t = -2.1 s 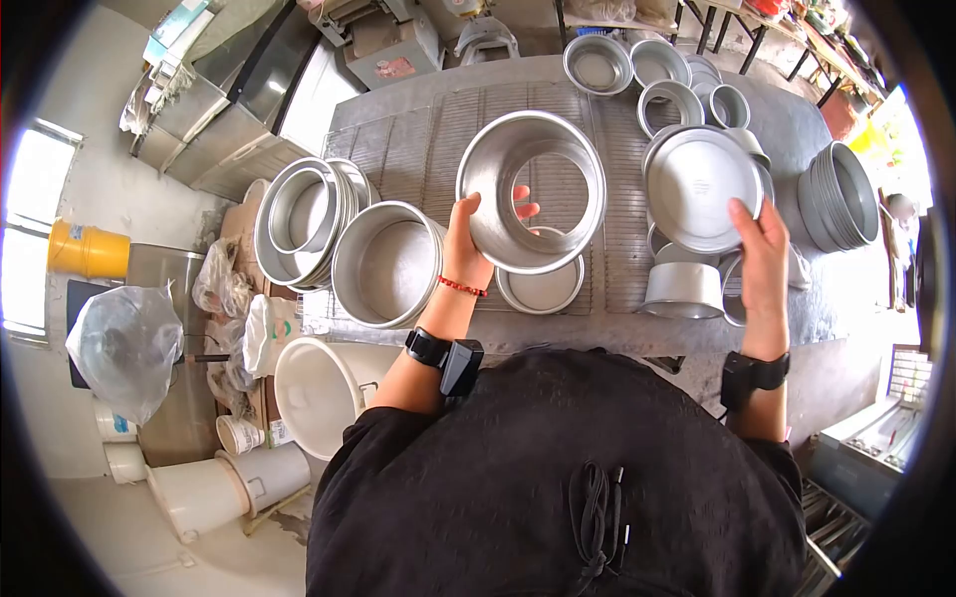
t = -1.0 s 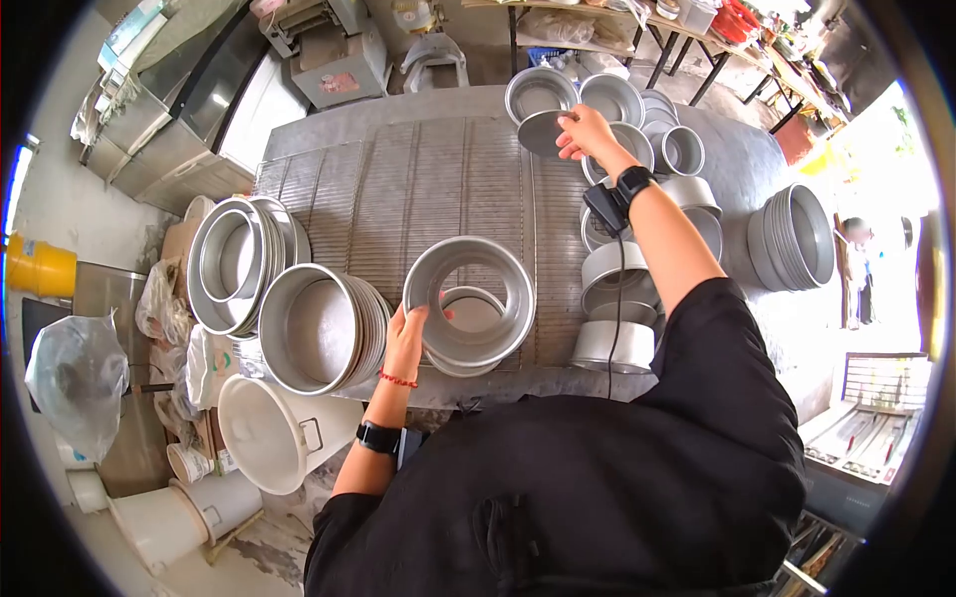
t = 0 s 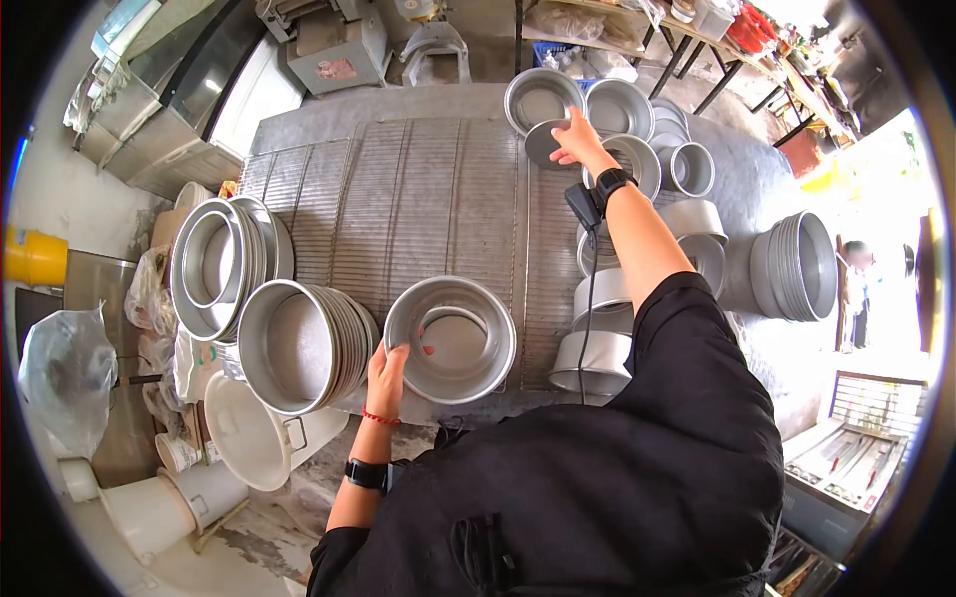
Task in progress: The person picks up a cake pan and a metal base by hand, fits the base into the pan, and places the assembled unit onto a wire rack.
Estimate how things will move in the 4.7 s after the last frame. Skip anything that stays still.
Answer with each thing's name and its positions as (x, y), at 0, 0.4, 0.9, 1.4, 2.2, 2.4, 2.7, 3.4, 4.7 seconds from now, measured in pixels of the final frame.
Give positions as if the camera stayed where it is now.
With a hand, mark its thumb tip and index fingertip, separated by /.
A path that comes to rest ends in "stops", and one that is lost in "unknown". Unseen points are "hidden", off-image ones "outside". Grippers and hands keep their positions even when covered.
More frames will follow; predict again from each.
small cake pan ring: (450, 339) (483, 279) (536, 178) (546, 167) stops
small cake pan ring: (453, 349) (453, 349) (453, 349) (453, 349) (453, 349) (454, 344) (462, 338) (477, 353) (438, 339)
small round metal base: (453, 345) (453, 345) (453, 345) (453, 345) (453, 345) (454, 342) (462, 334) (465, 330) (563, 252)
left hand: (402, 348)/(414, 331) (442, 297)/(424, 264) (493, 183)/(485, 157) (523, 170)/(487, 149) (420, 332)/(407, 317) (415, 331)/(410, 322) (415, 337)/(413, 321) (464, 383)/(431, 306) (418, 347)/(392, 305)
right hand: (554, 130)/(571, 111) (588, 134)/(578, 128) (696, 358)/(687, 348) (712, 374)/(704, 369) (526, 404)/(520, 400) (521, 399)/(517, 395) (516, 388)/(524, 370) (544, 363)/(544, 342) (603, 289)/(597, 281)

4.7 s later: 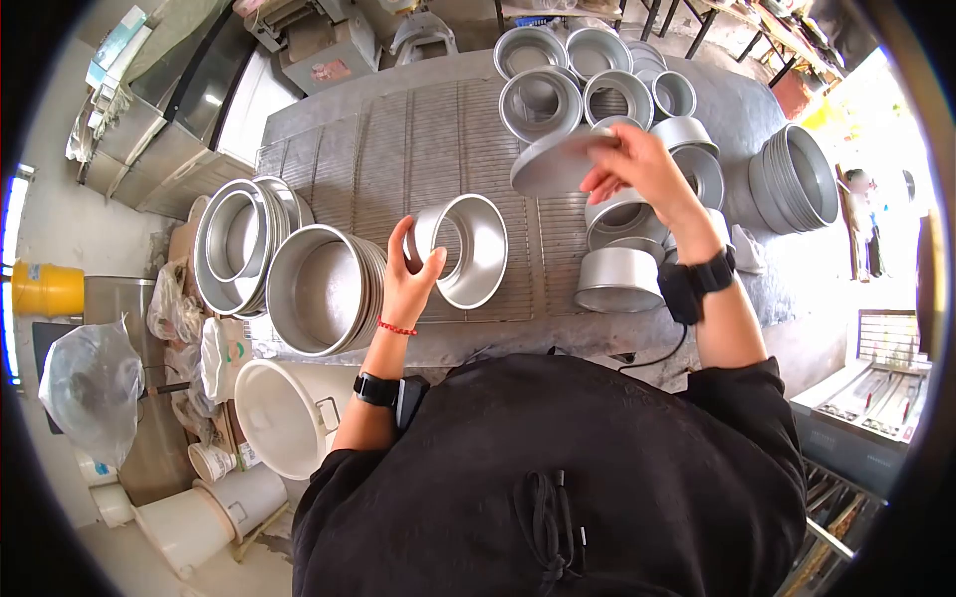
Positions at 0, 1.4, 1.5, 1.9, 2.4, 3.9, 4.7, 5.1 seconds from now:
small cake pan ring: (460, 251) (474, 272) (485, 264) (507, 193) (536, 154) (545, 160) stops
small round metal base: (563, 161) (553, 141) stops
large cake pan ring: (317, 290) (317, 290) (317, 290) (317, 290) (317, 290) (317, 290) (339, 275) (338, 282)
left hand: (442, 250)/(414, 220) (455, 272)/(430, 237) (467, 266)/(441, 225) (491, 245)/(453, 200) (434, 277)/(429, 256) (288, 295)/(282, 286) (281, 299)/(271, 298) (276, 300)/(268, 307)
right hand: (596, 149)/(591, 152) (540, 145)/(535, 134) (531, 196)/(521, 178) (546, 171)/(535, 144) (560, 137)/(558, 115) (497, 574)/(434, 590) outside/(225, 592) (240, 584)/(233, 565)

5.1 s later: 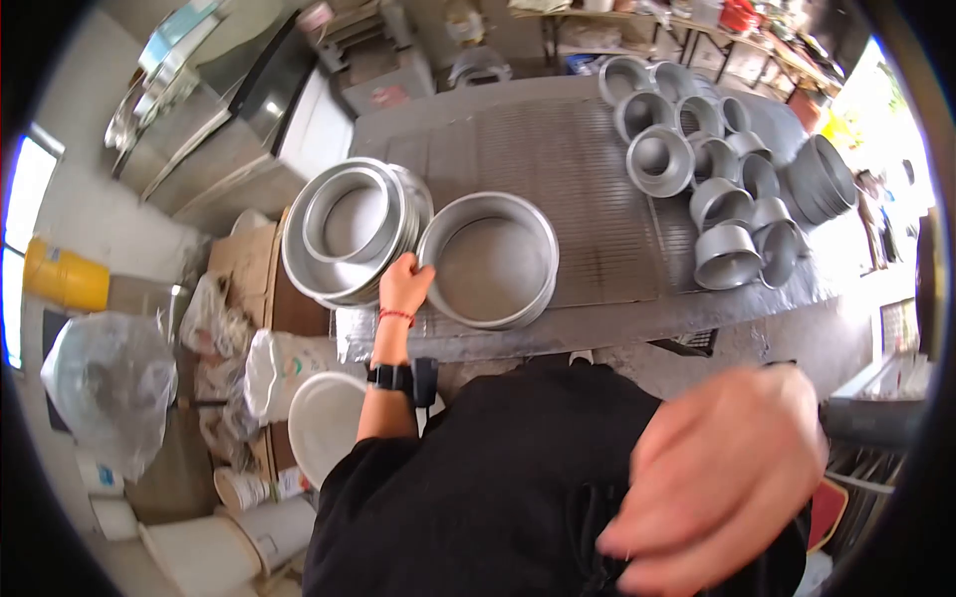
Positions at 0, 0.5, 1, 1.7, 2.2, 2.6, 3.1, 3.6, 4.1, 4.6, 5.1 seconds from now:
large cake pan ring: (487, 260) (485, 261) (482, 235) (574, 186) (601, 169) (591, 167) (504, 165) (433, 194) (448, 210) (475, 194) (465, 203)
large round metal base: (490, 269) (488, 272) (484, 246) (561, 183) (617, 203) (614, 212) (665, 219) (675, 234) (680, 242) (664, 110) (572, 57)
left hand: (427, 269)/(413, 278) (429, 268)/(411, 278) (412, 237)/(401, 242) (569, 193)/(507, 146) (612, 205)/(567, 127) (597, 195)/(562, 126) (462, 169)/(428, 157) (371, 213)/(366, 207) (383, 220)/(375, 207) (418, 195)/(401, 179) (412, 205)/(404, 199)
right hand: (670, 545)/(645, 521) (538, 247)/(556, 240) (556, 213)/(561, 213) (650, 195)/(645, 185) (678, 185)/(634, 186) (673, 205)/(670, 178) (744, 236)/(729, 221) (717, 252)/(717, 235) (713, 234)/(720, 219) (703, 88)/(704, 86) (595, 36)/(599, 42)

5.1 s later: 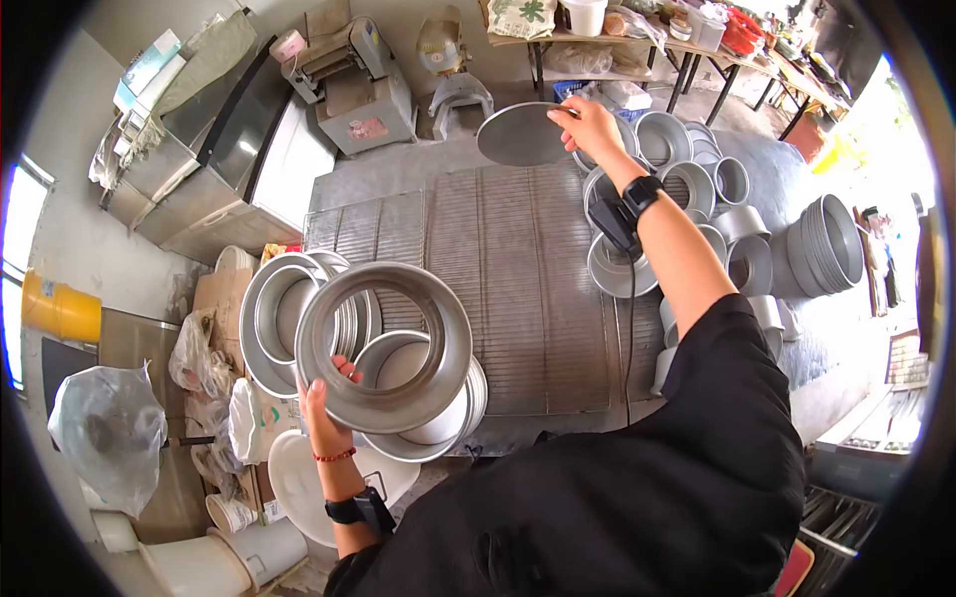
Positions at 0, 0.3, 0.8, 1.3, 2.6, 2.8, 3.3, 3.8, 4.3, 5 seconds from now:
large cake pan ring: (384, 346) (382, 353) (382, 350) (381, 348) (455, 234) (476, 209) (533, 189) (498, 159) (507, 159) (492, 150)
large round metal base: (527, 134) (527, 139) (514, 141) (499, 141) stops
left hand: (316, 380)/(318, 355) (316, 386)/(327, 364) (316, 383)/(334, 360) (316, 378)/(335, 357) (400, 239)/(384, 224) (420, 209)/(407, 195) (448, 273)/(434, 252) (387, 360)/(373, 336) (366, 369)/(356, 361) (366, 369)/(356, 362)
right hand: (552, 114)/(559, 118) (539, 120)/(547, 124) (525, 120)/(532, 124) (515, 123)/(522, 120) (504, 132)/(507, 154) (523, 184)/(531, 197) (586, 195)/(585, 200) (527, 187)/(522, 194) (527, 197)/(525, 195) (526, 174)/(528, 171)

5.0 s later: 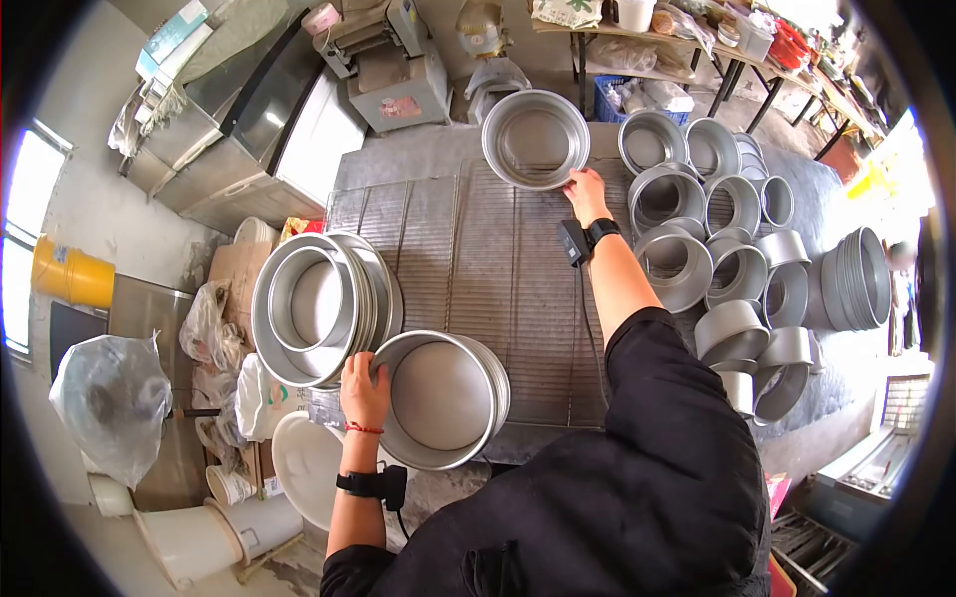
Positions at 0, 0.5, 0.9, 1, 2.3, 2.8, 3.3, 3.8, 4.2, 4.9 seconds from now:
large cake pan ring: (433, 400) (433, 400) (433, 400) (433, 400) (429, 401) (419, 410) (443, 458) (474, 407) (484, 277) (479, 195)
large round metal base: (439, 396) (439, 396) (439, 396) (439, 396) (440, 396) (431, 386) (496, 396) (564, 375) (597, 367) (603, 266)
left hand: (382, 367)/(372, 359) (382, 366)/(373, 359) (383, 365)/(373, 356) (382, 366)/(373, 356) (374, 364)/(369, 363) (348, 380)/(338, 335) (440, 454)/(372, 385) (468, 409)/(406, 339) (430, 280)/(403, 246) (428, 230)/(434, 226)
right hand: (570, 169)/(571, 166) (566, 178)/(565, 188) (554, 177)/(549, 179) (554, 173)/(551, 174) (471, 381)/(479, 361) (499, 390)/(503, 380) (589, 399)/(566, 379) (646, 389)/(584, 375) (654, 379)/(636, 371) (625, 300)/(624, 300)

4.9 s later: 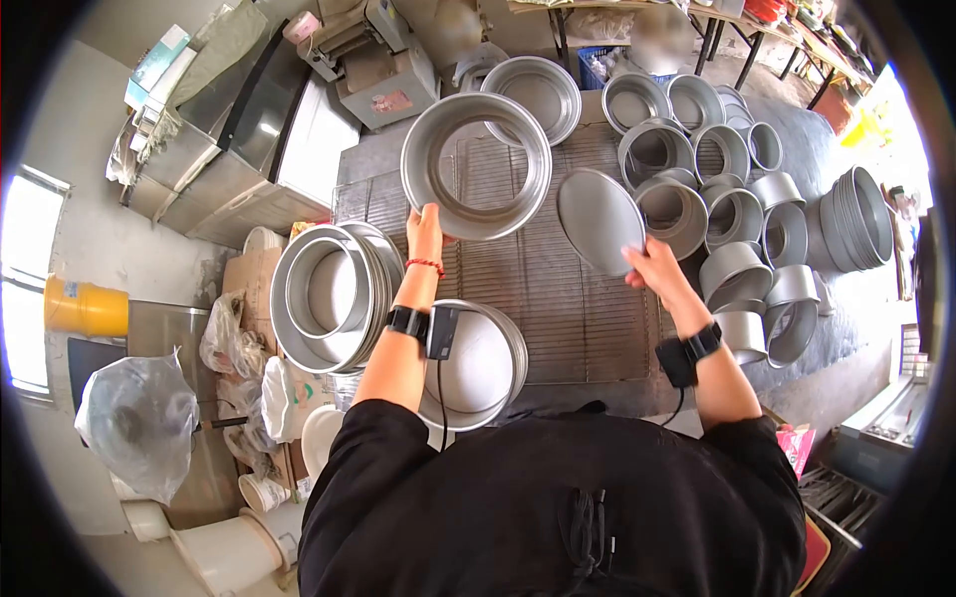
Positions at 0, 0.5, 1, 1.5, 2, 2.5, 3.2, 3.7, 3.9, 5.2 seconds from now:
large cake pan ring: (475, 166) (446, 216) (449, 236) (491, 196) (532, 157) (535, 156) (533, 166) stops
large round metal base: (600, 221) (537, 143) stops
large cake pan ring: (460, 364) (460, 364) (460, 364) (460, 364) (460, 364) (460, 364) (456, 365) (439, 360) (464, 347) (410, 322)
large round metal base: (466, 364) (466, 364) (466, 364) (466, 364) (466, 364) (466, 364) (463, 365) (446, 351) (462, 340) (579, 215)
left hand: (431, 205)/(437, 201) (404, 249)/(408, 253) (407, 265)/(413, 267) (448, 221)/(443, 212) (459, 280)/(447, 262) (407, 347)/(391, 338) (402, 354)/(390, 352) (361, 370)/(382, 343) (390, 364)/(393, 325) (371, 353)/(328, 316)
right hand: (624, 247)/(624, 249) (567, 137)/(570, 133) (560, 121)/(568, 116) (538, 161)/(544, 170) (579, 155)/(584, 150) (581, 160)/(598, 135) (505, 357)/(513, 332) (514, 349)/(515, 318) (530, 340)/(544, 308) (600, 195)/(598, 199)

